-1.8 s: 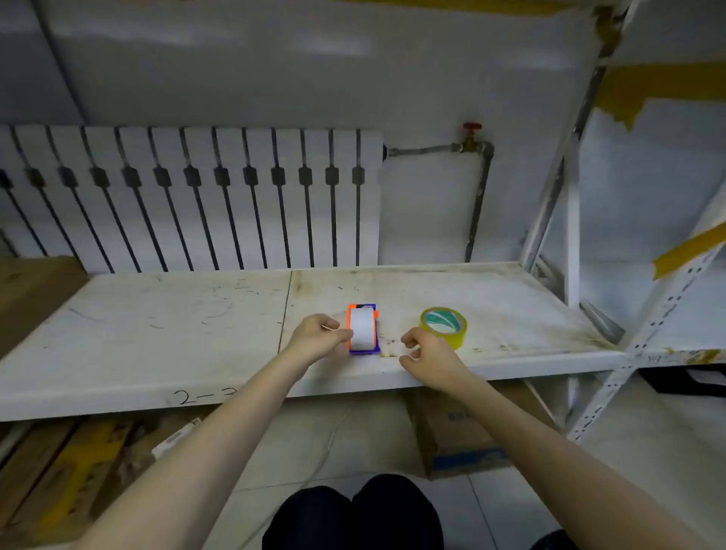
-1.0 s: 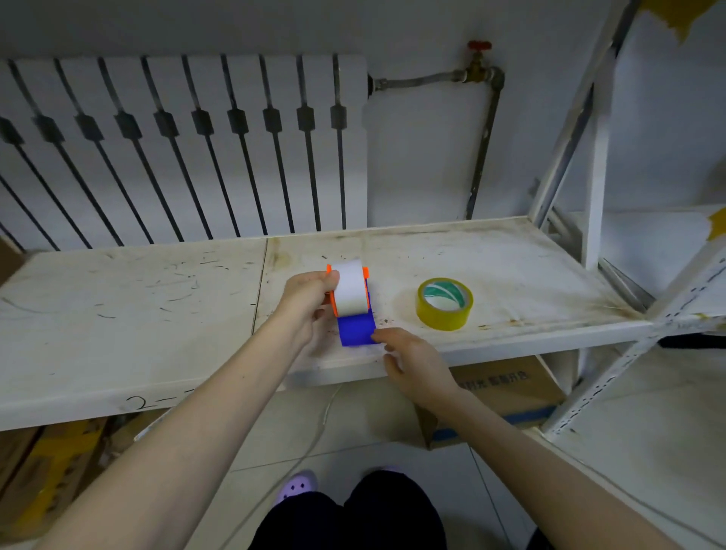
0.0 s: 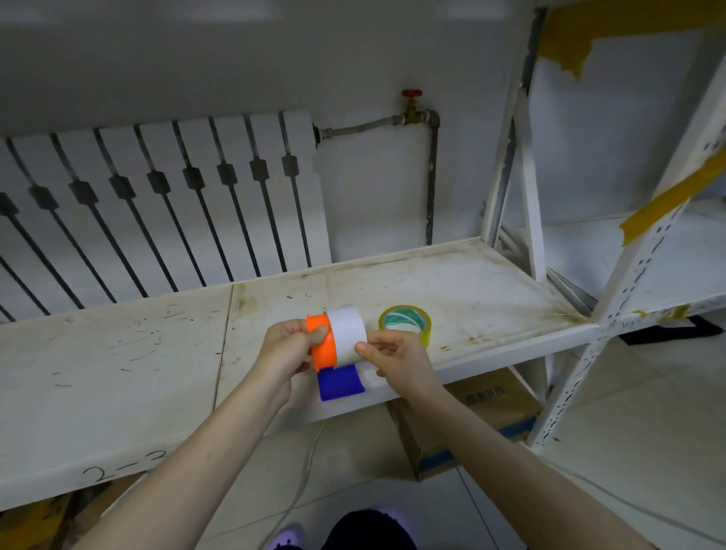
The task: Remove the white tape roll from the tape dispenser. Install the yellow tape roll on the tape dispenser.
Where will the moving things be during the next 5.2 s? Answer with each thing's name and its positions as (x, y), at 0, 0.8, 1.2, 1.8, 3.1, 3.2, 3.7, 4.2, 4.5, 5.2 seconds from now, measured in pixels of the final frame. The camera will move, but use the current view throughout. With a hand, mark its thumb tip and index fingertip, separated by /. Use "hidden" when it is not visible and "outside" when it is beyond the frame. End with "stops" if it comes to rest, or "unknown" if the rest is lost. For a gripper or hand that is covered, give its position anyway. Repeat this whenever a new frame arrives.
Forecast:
orange and blue tape dispenser: (329, 354) (335, 349) (333, 355) (324, 347) (319, 309) (321, 312) (327, 326) (311, 377) (306, 378) (318, 376)
white tape roll: (347, 335) (485, 307) (496, 305) stops
yellow tape roll: (406, 323) (406, 323) (403, 329) (379, 313) (332, 334) (324, 336) (330, 356) (329, 372) (321, 376) (309, 377)
left hand: (323, 327)/(323, 329) (325, 329)/(325, 324) (323, 339)/(326, 339) (306, 335)/(311, 339) (314, 325)/(317, 353) (331, 334)/(335, 342) (336, 376)/(337, 352) (318, 362)/(325, 359) (314, 359)/(326, 355) (304, 339)/(313, 352)
right hand: (358, 345)/(356, 343) (483, 324)/(484, 309) (422, 322)/(422, 308) (389, 314)/(384, 313) (314, 348)/(338, 302) (316, 357)/(337, 304) (325, 349)/(329, 321) (323, 404)/(318, 336) (317, 409)/(314, 341) (301, 412)/(306, 344)

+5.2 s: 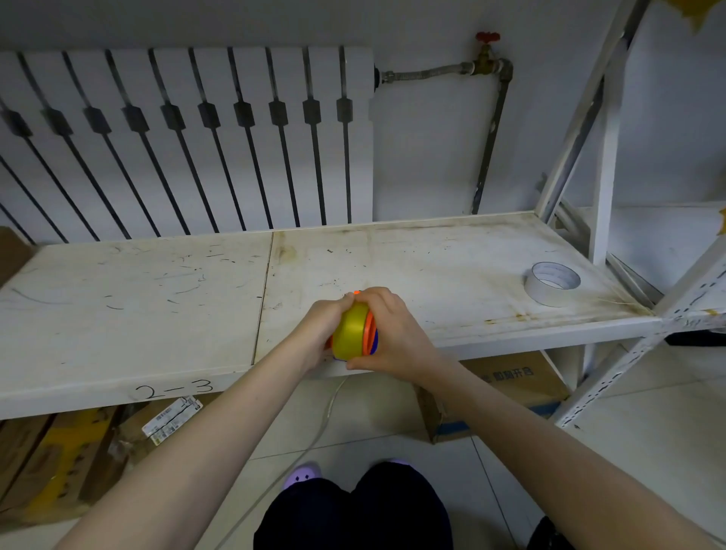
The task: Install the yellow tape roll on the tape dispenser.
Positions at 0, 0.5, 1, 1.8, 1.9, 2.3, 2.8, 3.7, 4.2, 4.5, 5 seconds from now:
left hand: (353, 292)/(358, 307) (354, 325)/(358, 323) (343, 339)/(352, 329) (348, 304)/(354, 314) (348, 300)/(354, 310) (352, 292)/(349, 301) (350, 299)/(352, 307) (349, 310)/(353, 318) (343, 316)/(345, 320) (349, 315)/(358, 319) (348, 332)/(356, 327)
right hand: (345, 364)/(353, 298) (349, 340)/(361, 299) (352, 323)/(356, 312) (350, 324)/(355, 315) (348, 317)/(354, 312) (344, 332)/(364, 298) (347, 329)/(363, 302) (344, 355)/(351, 301) (342, 352)/(351, 301) (343, 358)/(351, 302) (347, 349)/(358, 300)

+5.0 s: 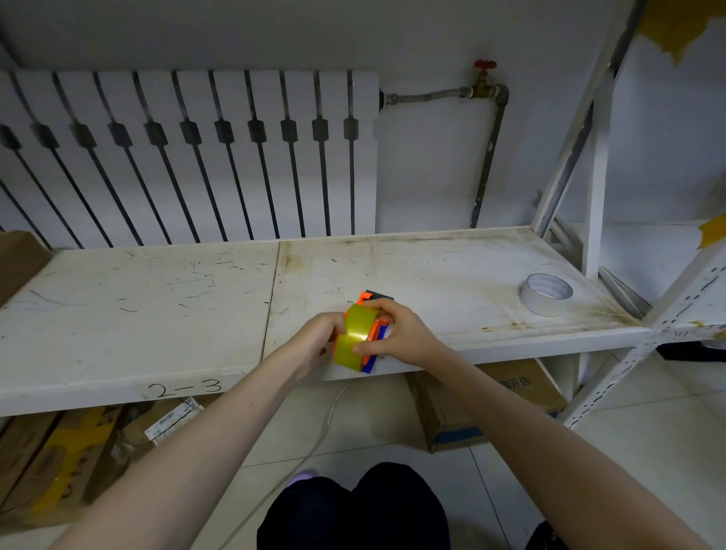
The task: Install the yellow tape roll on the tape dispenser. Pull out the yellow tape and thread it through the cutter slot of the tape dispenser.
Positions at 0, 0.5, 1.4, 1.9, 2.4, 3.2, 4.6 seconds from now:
orange and blue tape dispenser: (371, 329) (346, 307) (356, 311) (361, 343) (359, 344) (365, 337) (379, 350)
yellow tape roll: (356, 337) (362, 334) (351, 337) (350, 333) (346, 324) (347, 322) (358, 348)
left hand: (353, 334)/(360, 330) (358, 342)/(349, 336) (346, 332)/(339, 340) (351, 320)/(339, 332) (361, 328)/(347, 311) (356, 328)/(343, 306) (354, 338)/(346, 318)
right hand: (351, 351)/(362, 306) (367, 314)/(361, 306) (367, 315)/(367, 321) (364, 295)/(364, 306) (352, 289)/(349, 281) (364, 258)/(370, 248) (365, 261)/(355, 225)

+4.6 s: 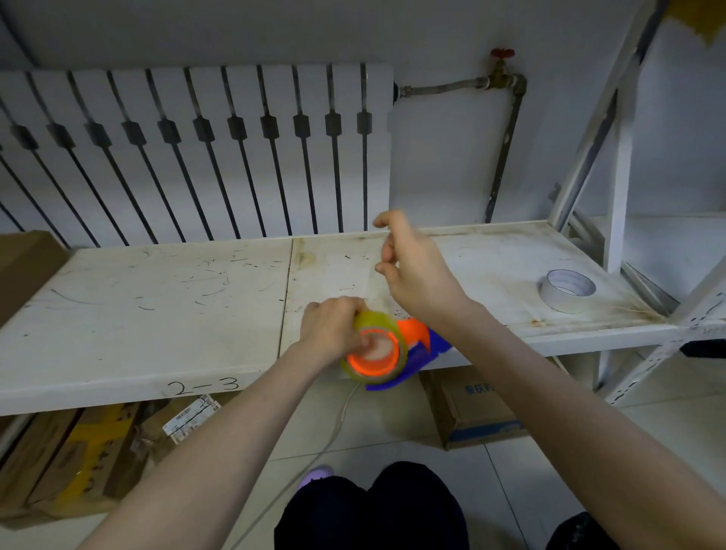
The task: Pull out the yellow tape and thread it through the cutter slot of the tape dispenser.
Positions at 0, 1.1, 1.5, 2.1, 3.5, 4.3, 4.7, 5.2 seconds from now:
orange and blue tape dispenser: (397, 348) (384, 331) (392, 330) (390, 330) (367, 333) (377, 331) stops
yellow tape roll: (375, 346) (366, 316) (383, 315) (376, 311) (346, 325) (320, 317) (322, 317) (325, 333)
left hand: (372, 336)/(363, 316) (383, 313)/(366, 287) (394, 320)/(398, 279) (393, 320)/(380, 291) (339, 339)/(333, 314) (377, 325)/(379, 328) (381, 328)/(380, 325) (379, 329)/(374, 324)
right hand: (385, 259)/(374, 221) (434, 268)/(446, 245) (437, 310)/(450, 299) (442, 264)/(451, 244) (443, 292)/(453, 280) (429, 308)/(444, 294) (428, 314)/(441, 297) (428, 304)/(441, 288)

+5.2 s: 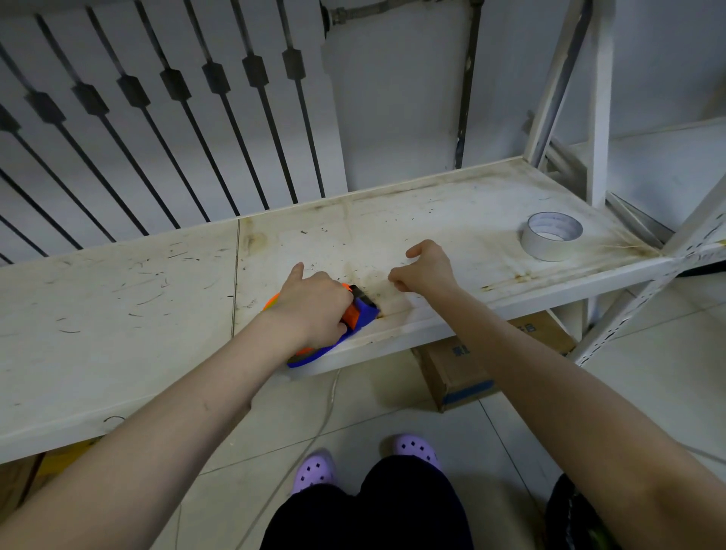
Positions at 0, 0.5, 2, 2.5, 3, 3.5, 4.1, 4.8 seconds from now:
orange and blue tape dispenser: (340, 323) (338, 323) (334, 323) (332, 319) (327, 333) (331, 327) (340, 318) (331, 332)
yellow tape roll: (278, 333) (286, 351) (298, 351) (299, 343) (280, 325) (260, 307) (272, 322) (274, 315)
left hand: (341, 317)/(336, 312) (342, 320)/(347, 312) (348, 311)/(331, 302) (341, 305)/(330, 300) (312, 327)/(339, 315) (329, 316)/(332, 304) (330, 329)/(337, 293) (372, 331)/(340, 305)
right hand: (396, 277)/(410, 255) (398, 264)/(401, 247) (372, 251)/(385, 234) (363, 250)/(379, 234) (372, 285)/(393, 272) (366, 273)/(376, 252) (375, 279)/(385, 262) (396, 278)/(400, 267)

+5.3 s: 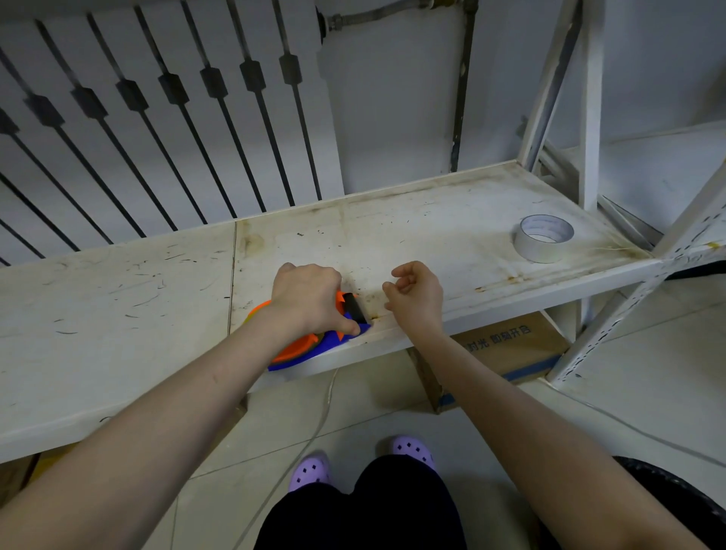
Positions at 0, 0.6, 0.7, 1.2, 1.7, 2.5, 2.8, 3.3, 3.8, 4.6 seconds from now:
orange and blue tape dispenser: (321, 335) (321, 335) (321, 335) (328, 322) (330, 298) (323, 297) (321, 297) (313, 299) (306, 303) (300, 276)
yellow tape roll: (263, 324) (291, 352) (293, 353) (300, 350) (308, 332) (310, 331) (309, 331) (305, 331) (305, 330) (309, 303)
left hand: (361, 327)/(327, 301) (356, 323)/(328, 296) (357, 323)/(329, 295) (362, 310)/(332, 283) (353, 297)/(323, 266) (341, 299)/(324, 255) (337, 298)/(320, 253) (326, 305)/(310, 257) (313, 309)/(299, 257) (288, 250)/(270, 243)
right hand: (391, 283)/(393, 273) (391, 263)/(393, 254) (394, 265)/(397, 254) (397, 264)/(405, 252) (382, 227)/(397, 206) (360, 220)/(379, 184) (355, 232)/(377, 200) (339, 258)/(354, 248) (329, 267)/(333, 265) (297, 327)/(330, 254)

